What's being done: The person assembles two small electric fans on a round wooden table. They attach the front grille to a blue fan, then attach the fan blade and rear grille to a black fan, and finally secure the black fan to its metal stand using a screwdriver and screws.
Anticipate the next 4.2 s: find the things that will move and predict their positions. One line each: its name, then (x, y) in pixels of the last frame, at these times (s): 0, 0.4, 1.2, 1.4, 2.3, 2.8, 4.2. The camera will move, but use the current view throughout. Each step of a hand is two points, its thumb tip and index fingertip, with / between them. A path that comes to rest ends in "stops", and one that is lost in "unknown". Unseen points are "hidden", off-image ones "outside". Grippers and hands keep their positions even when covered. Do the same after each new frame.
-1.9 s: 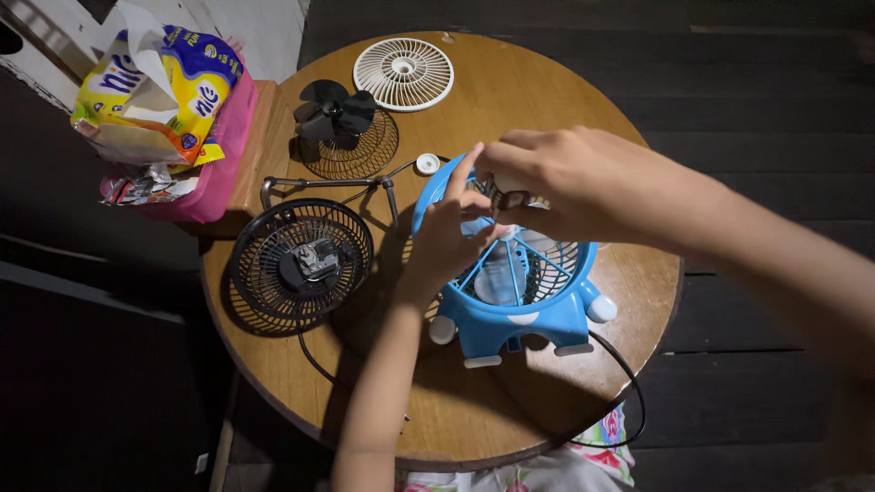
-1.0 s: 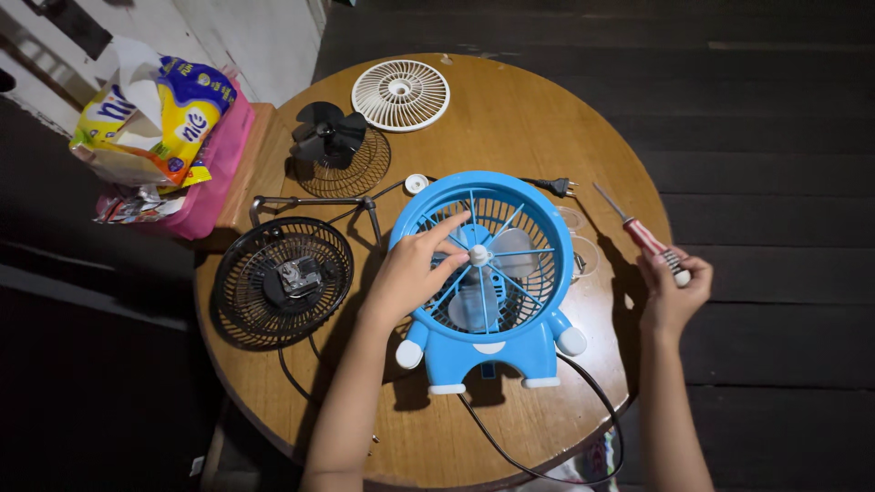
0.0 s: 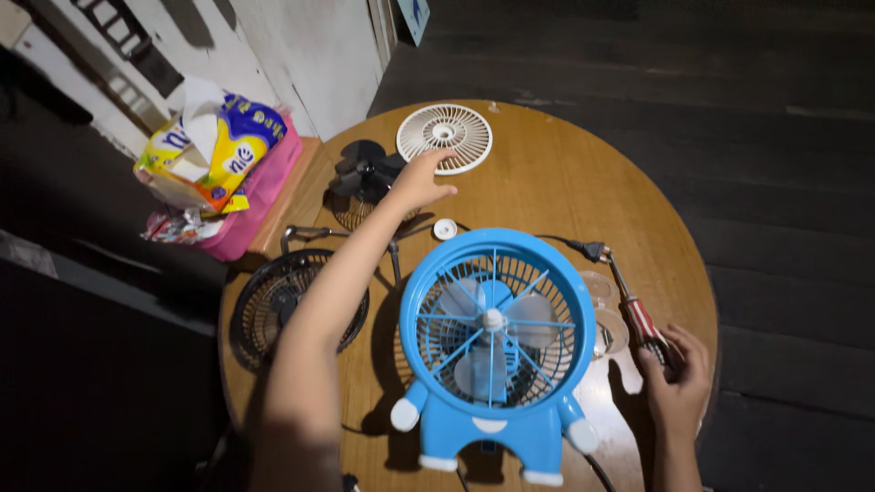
red and white screwdriver: (638, 318) (640, 316) (633, 312) (632, 310) (629, 310) (638, 331) (641, 339)
white round fan grille: (444, 137) (447, 133) (473, 157) (483, 285) (494, 335) (491, 326) (485, 312)
left hand: (454, 193)/(454, 154) (459, 184)/(454, 129) (473, 226)/(456, 145) (464, 379)/(477, 301) (477, 417)/(509, 322) (433, 372)/(418, 295) (430, 395)/(409, 328)
right hand: (644, 350)/(663, 331) (646, 350)/(663, 330) (643, 339)/(653, 323) (645, 337)/(652, 323) (645, 336)/(651, 324) (637, 347)/(650, 336) (454, 296)/(501, 297)

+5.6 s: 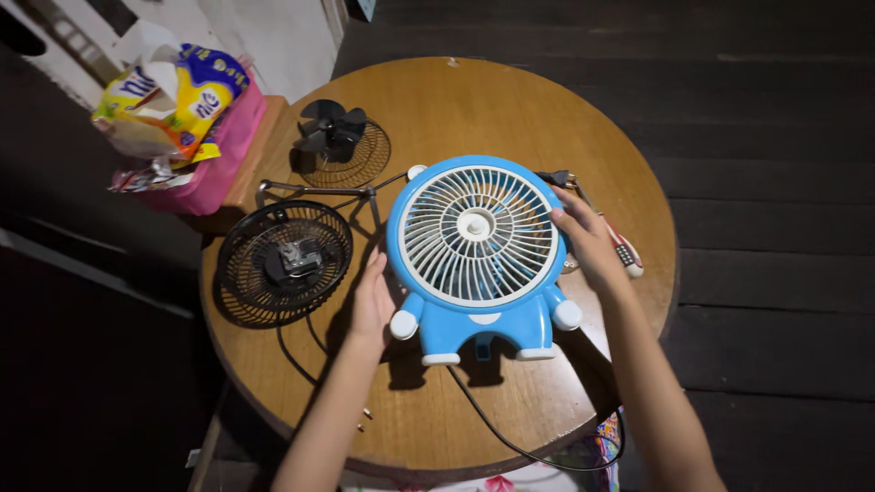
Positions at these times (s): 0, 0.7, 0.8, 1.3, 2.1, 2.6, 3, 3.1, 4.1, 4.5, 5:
white round fan grille: (477, 234) (461, 91) (452, 109) (463, 220) (471, 222) stops
blue character-shaped fan: (479, 254) (446, 135) (437, 150) (463, 242) (483, 249) (484, 245) stops
small white round cap: (417, 172) hidden hidden hidden hidden hidden (465, 192) (469, 211) stops
left hand: (382, 251)/(391, 229) (325, 113)/(336, 69) (319, 122)/(339, 86) (398, 241)/(380, 206) (409, 247)/(388, 217) (411, 241)/(389, 213) (412, 241)/(391, 209) (412, 243)/(390, 209) (412, 248)/(386, 208) stops
right hand: (556, 210)/(554, 185) (599, 69)/(592, 27) (579, 89)/(576, 46) (536, 187)/(524, 165) (419, 169)/(415, 169) (413, 135)/(403, 120) (475, 207)/(458, 182) (482, 220)/(465, 201) (475, 220)/(452, 210) (472, 224)/(451, 210) (481, 212)/(459, 204)

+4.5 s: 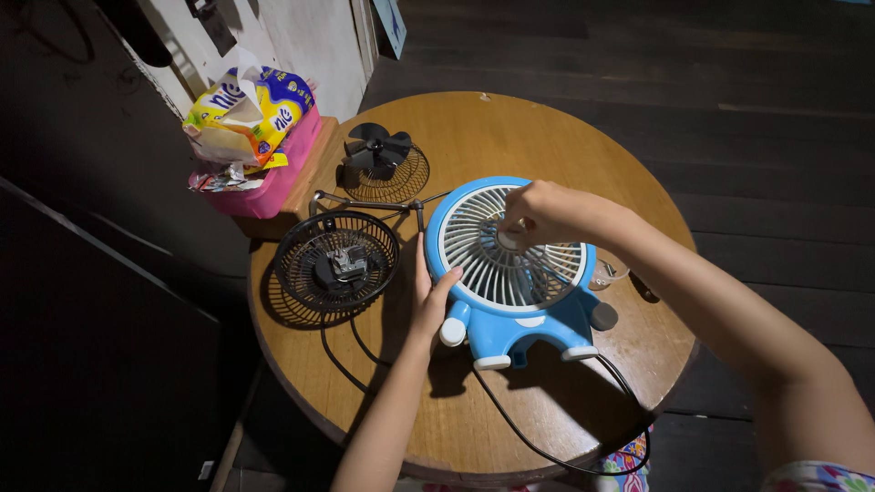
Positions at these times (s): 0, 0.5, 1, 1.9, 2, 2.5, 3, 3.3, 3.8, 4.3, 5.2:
left hand: (457, 268)/(427, 231) (455, 271)/(427, 233) (454, 270)/(426, 233) (453, 270)/(424, 234) (449, 266)/(407, 229) (544, 243)/(525, 213) (533, 243)/(517, 227) (534, 242)/(530, 226) (525, 242)/(530, 224) (531, 249)/(511, 232) (530, 248)/(519, 225)
right hand: (517, 248)/(497, 235) (524, 238)/(502, 230) (506, 235)/(521, 225) (561, 178)/(560, 181) (583, 183)/(576, 184) (587, 262)/(590, 231) (586, 264)/(589, 233) stops

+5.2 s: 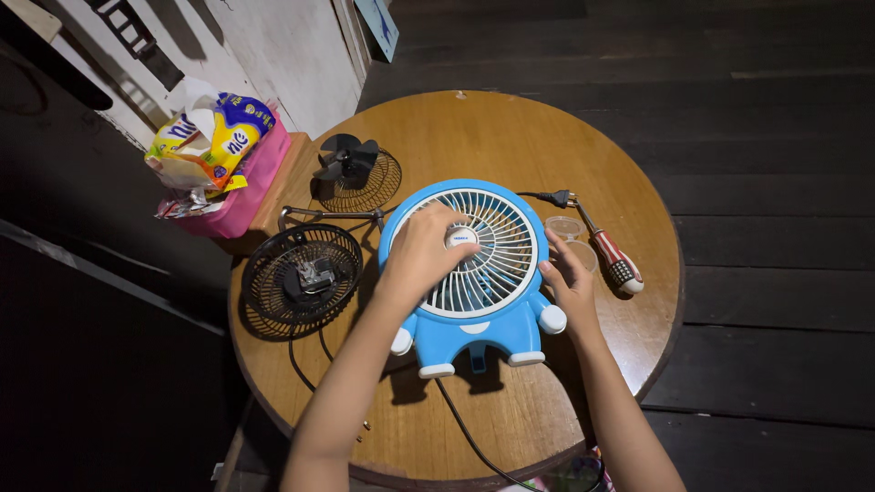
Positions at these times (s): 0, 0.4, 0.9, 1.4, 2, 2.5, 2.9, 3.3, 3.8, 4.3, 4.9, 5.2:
left hand: (473, 247)/(462, 224) (467, 252)/(470, 234) (462, 254)/(456, 211) (447, 246)/(450, 217) (442, 237)/(442, 217) (445, 250)/(444, 219) (441, 244)/(441, 214) (443, 249)/(441, 214) (441, 245)/(440, 217) (440, 262)/(429, 226) (420, 330)/(385, 298) (425, 336)/(414, 308)
right hand: (542, 263)/(548, 231) (541, 263)/(547, 232) (540, 264)/(546, 232) (538, 263)/(545, 231) (539, 264)/(545, 231) (538, 264)/(543, 231) (537, 266)/(544, 232) (536, 266)/(543, 232) (536, 265)/(544, 232) (537, 266)/(545, 232) (524, 223)/(522, 220) (483, 184)/(490, 186)

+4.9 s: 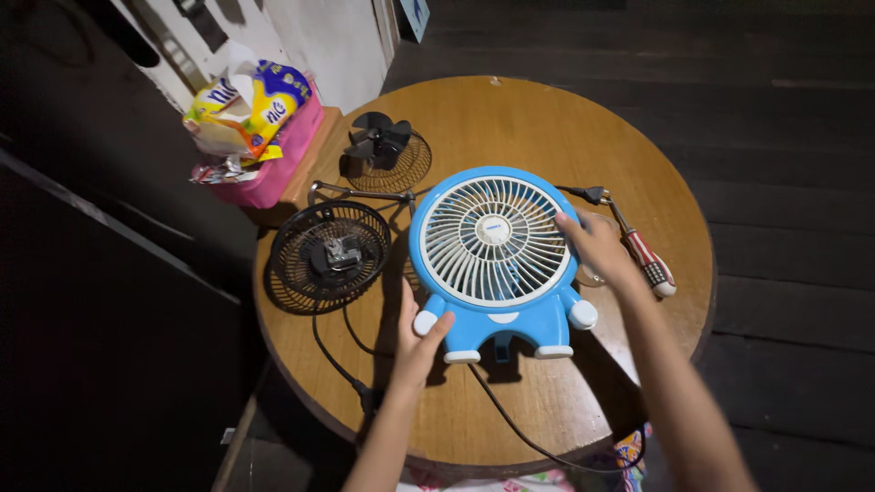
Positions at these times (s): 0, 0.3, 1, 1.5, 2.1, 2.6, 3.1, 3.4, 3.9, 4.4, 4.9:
white round fan grille: (494, 239) (500, 240) (499, 189) (503, 83) (509, 75) (493, 71) stops
blue character-shaped fan: (496, 260) (504, 261) (499, 200) (503, 86) (509, 77) (497, 76) stops
small white round cap: (494, 230) (498, 230) (499, 195) (501, 95) (505, 84) (489, 80) stops
black power cord of the blue fan: (574, 466) (574, 466) (574, 466) (574, 466) (574, 466) (574, 466) (433, 288) (451, 314) (495, 302) (521, 263) (524, 249)
black power cord of the black fan: (376, 354) (376, 354) (376, 354) (376, 354) (376, 354) (376, 354) (376, 354) (435, 339) (464, 332) (413, 293) (453, 330)
left hand: (448, 315)/(410, 281) (452, 321)/(439, 293) (438, 315)/(426, 279) (473, 321)/(456, 284) (478, 330)/(472, 298) (487, 335)/(481, 305) (431, 323)/(440, 296) (406, 311)/(390, 280) (414, 369)/(416, 330) (318, 350)/(314, 318) (337, 345)/(304, 313)
right hand: (559, 217)/(554, 213) (518, 173)/(523, 176) (502, 119)/(509, 79) (517, 30)/outside (519, 26)/outside (497, 57)/(494, 6) (462, 319)/(449, 299) (475, 321)/(460, 315) (502, 281)/(495, 276) (517, 265)/(517, 264) (521, 248)/(522, 246)

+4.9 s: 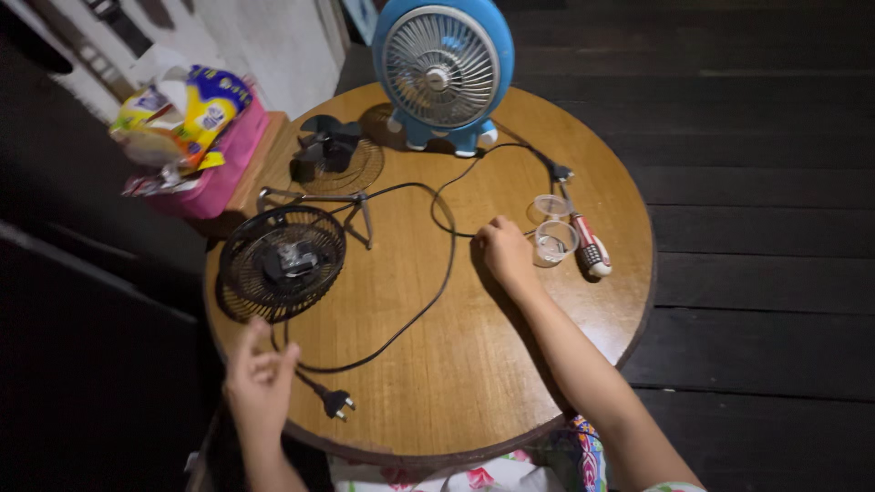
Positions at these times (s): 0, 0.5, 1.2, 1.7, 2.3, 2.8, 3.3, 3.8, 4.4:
black fan cage with motor: (283, 258) (278, 255) (258, 277) (334, 295) (415, 320) (428, 307) stops
black fan blade: (325, 142) (325, 142) (325, 142) (325, 142) (325, 142) (325, 142) (329, 130) (322, 119) (356, 238)
black power cord of the blue fan: (479, 236) (458, 232) stops
black power cord of the black fan: (414, 321) (423, 305) (407, 352) (463, 362) (465, 357) (320, 375) stops
left hand: (294, 343)/(258, 313) (274, 292)/(244, 272) (239, 344)/(227, 305) (300, 347)/(295, 310) (365, 288)/(383, 287) (364, 284)/(361, 260) (323, 167)/(323, 141) (299, 143)/(300, 113) (319, 274)/(299, 239)
right hand: (476, 237)/(477, 235) (454, 263)/(439, 265) (442, 327)/(434, 321) (501, 339)/(488, 327) (510, 323)/(492, 309) (525, 304)/(508, 293) stops

